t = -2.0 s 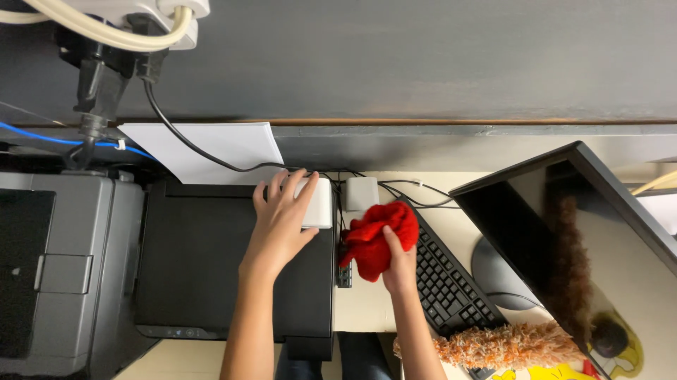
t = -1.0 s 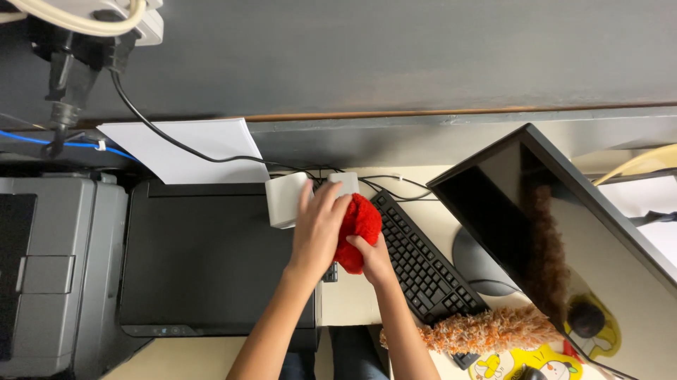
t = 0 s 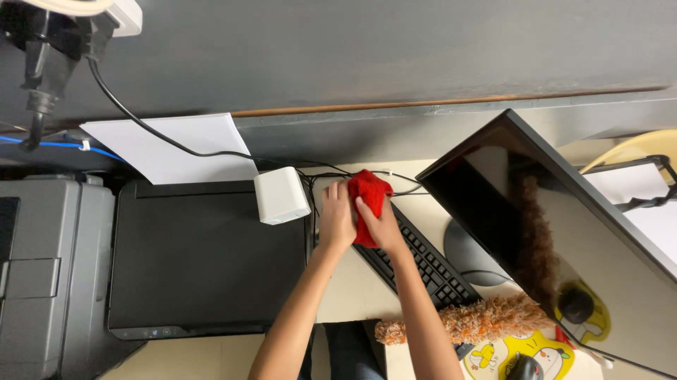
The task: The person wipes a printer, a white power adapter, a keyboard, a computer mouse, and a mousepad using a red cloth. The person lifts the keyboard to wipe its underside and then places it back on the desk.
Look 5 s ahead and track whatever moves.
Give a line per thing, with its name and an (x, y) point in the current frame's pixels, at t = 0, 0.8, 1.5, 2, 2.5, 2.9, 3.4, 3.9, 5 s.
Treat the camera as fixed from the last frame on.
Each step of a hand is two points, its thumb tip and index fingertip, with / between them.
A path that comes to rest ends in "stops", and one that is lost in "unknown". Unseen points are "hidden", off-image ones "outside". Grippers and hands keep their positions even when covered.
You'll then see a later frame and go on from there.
red cloth: (368, 203) (370, 241) (374, 218) (362, 223) (364, 236) (375, 245) (386, 253) (389, 255) (355, 286)
white cube speaker: (281, 195) (281, 195) (281, 195) (281, 195) (281, 195) (281, 195) (281, 195) (281, 195) (314, 247)
white cube speaker: (336, 190) (355, 201) (352, 190) (337, 209) (339, 219) (358, 213) (353, 221) (333, 191) hidden
left hand: (350, 210)/(350, 181) (373, 218)/(335, 187) (359, 193)/(330, 178) (349, 214)/(337, 197) (338, 211)/(327, 197) (369, 221)/(330, 193) (344, 236)/(352, 199) (355, 199)/(356, 181) (323, 256)/(326, 204)
right hand: (358, 201)/(366, 183) (386, 205)/(366, 194) (355, 228)/(371, 202) (352, 221)/(359, 198) (370, 208)/(355, 209) (387, 216)/(375, 203) (406, 240)/(406, 231) (406, 247)/(407, 238) (362, 280)/(361, 270)

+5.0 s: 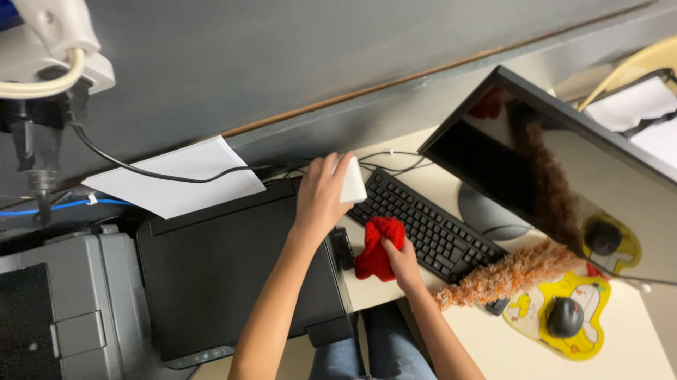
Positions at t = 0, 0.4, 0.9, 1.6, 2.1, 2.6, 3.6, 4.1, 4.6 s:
red cloth: (379, 247) (403, 261) (418, 278) (471, 340) outside outside (416, 249) (409, 246) (399, 227)
white cube speaker: (347, 180) (351, 178) (390, 100) stops
orange fluffy duster: (506, 274) (506, 274) (506, 274) (495, 256) (512, 289) (577, 324) (585, 376) stops
black USB hub: (342, 249) (342, 249) (342, 249) (342, 249) (342, 249) (342, 249) (342, 249) (368, 208) (372, 193)
left hand: (350, 207)/(349, 154) (345, 199)/(348, 153) (382, 214)/(378, 178) (469, 307)/(460, 271) (485, 345)/(486, 327) (523, 360)/(528, 348) (389, 236)/(361, 223) (381, 218)/(350, 211) (374, 210)/(363, 202)
right hand: (384, 240)/(382, 232) (406, 257)/(410, 247) (423, 273)/(427, 262) (477, 341)/(483, 331) outside/(528, 373) outside (426, 260)/(419, 237) (409, 254)/(405, 238) (401, 231)/(393, 228)

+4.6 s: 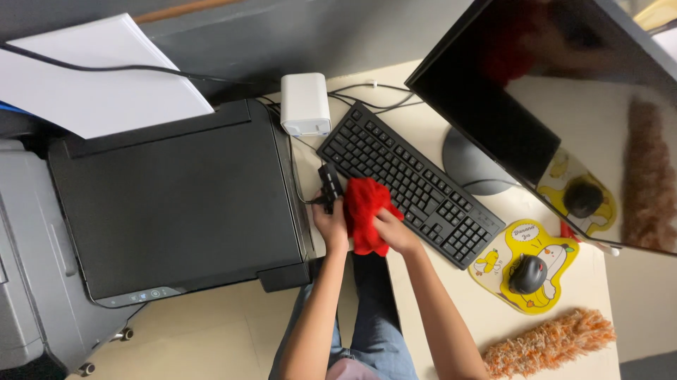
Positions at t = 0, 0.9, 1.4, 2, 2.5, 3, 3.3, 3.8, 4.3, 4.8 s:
red cloth: (367, 213) (356, 213) (352, 204) stops
left hand: (337, 197)/(326, 187) (325, 195)/(333, 197) (333, 195)/(335, 190) (336, 199)/(333, 191) (344, 208)/(335, 195) stops
right hand: (369, 218)/(361, 214) (344, 194)/(344, 188) (335, 170)/(343, 170) (335, 167)/(335, 162) (349, 172)/(343, 163) (350, 175)/(343, 172) (352, 179)/(344, 173) (350, 179)/(342, 170) (347, 167)/(342, 165) (343, 182)/(342, 167)

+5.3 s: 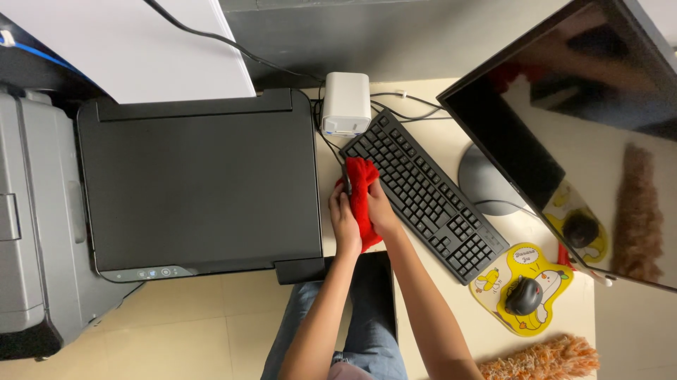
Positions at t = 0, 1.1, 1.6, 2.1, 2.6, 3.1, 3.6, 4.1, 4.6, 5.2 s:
red cloth: (361, 198) (367, 203) (360, 210) (365, 214) (369, 197) (361, 190) (380, 208) (346, 183) (373, 220) (363, 212)
black USB hub: (346, 185) (345, 186) (342, 179) (339, 182) (335, 182) (331, 179) (333, 186) (334, 190) (334, 194) (322, 195)
left hand: (341, 195)/(343, 183) (334, 195)/(336, 183) (337, 192)/(337, 179) (342, 192)/(334, 176) (345, 185)/(338, 174) (339, 187)/(329, 171) (333, 185)/(319, 180) (311, 194)/(333, 180) (334, 195)/(334, 191) (325, 209)/(338, 203)
right hand: (354, 186)/(359, 165) (363, 191)/(363, 173) (357, 194)/(359, 178) (359, 195)/(355, 182) (368, 198)/(365, 179) (352, 191)/(356, 175) (384, 215)/(387, 199) (333, 203)/(337, 205) (390, 213)/(386, 200) (372, 212)/(369, 194)

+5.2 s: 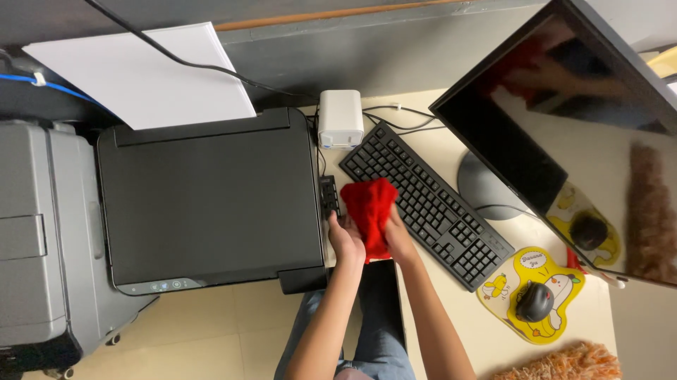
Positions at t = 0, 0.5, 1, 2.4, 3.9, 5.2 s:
red cloth: (369, 213) (478, 228) (491, 233) (514, 276) (529, 277) (538, 270)
black USB hub: (329, 197) (351, 209) stops
black keyboard: (426, 206) (442, 203) (447, 219) (542, 284) (509, 288) (486, 276)
left hand: (332, 212)/(344, 207) (389, 173)/(368, 160) (377, 171)/(356, 172) (452, 262)/(484, 252) (442, 255)/(439, 246) (412, 233)/(415, 233)
right hand: (378, 213)/(376, 196) (521, 244)/(508, 222) (499, 245)/(493, 225) (441, 315)/(468, 270) (500, 276)/(525, 249) (530, 270)/(559, 262)

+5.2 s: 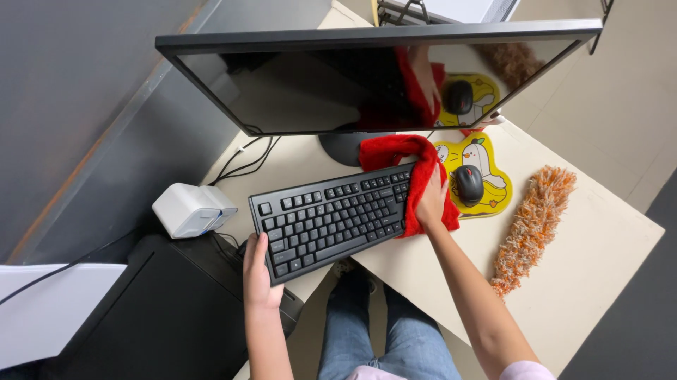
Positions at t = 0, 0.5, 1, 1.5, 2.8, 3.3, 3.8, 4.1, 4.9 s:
red cloth: (417, 177) (377, 212) (387, 236) (463, 252) (460, 215) (454, 214) (436, 209) (381, 181) (370, 172)
black keyboard: (344, 220) (345, 222) (362, 205) (354, 198) (341, 198) (396, 193) (425, 207) (367, 209) (322, 241)
left hand: (262, 236)/(268, 233) (251, 236)/(258, 234) (283, 207)/(271, 209) (294, 204)/(266, 204) (425, 158)/(411, 172) (462, 133)/(455, 155) (424, 124)/(447, 143) (350, 175)/(352, 107) (278, 244)/(287, 172)
right hand: (411, 182)/(426, 160) (345, 247)/(352, 223) (392, 268)/(390, 244) (481, 263)/(466, 242) (483, 221)/(465, 213) (445, 254)/(443, 230) (402, 258)/(400, 218) (357, 208)/(355, 179) (367, 184)/(368, 158)

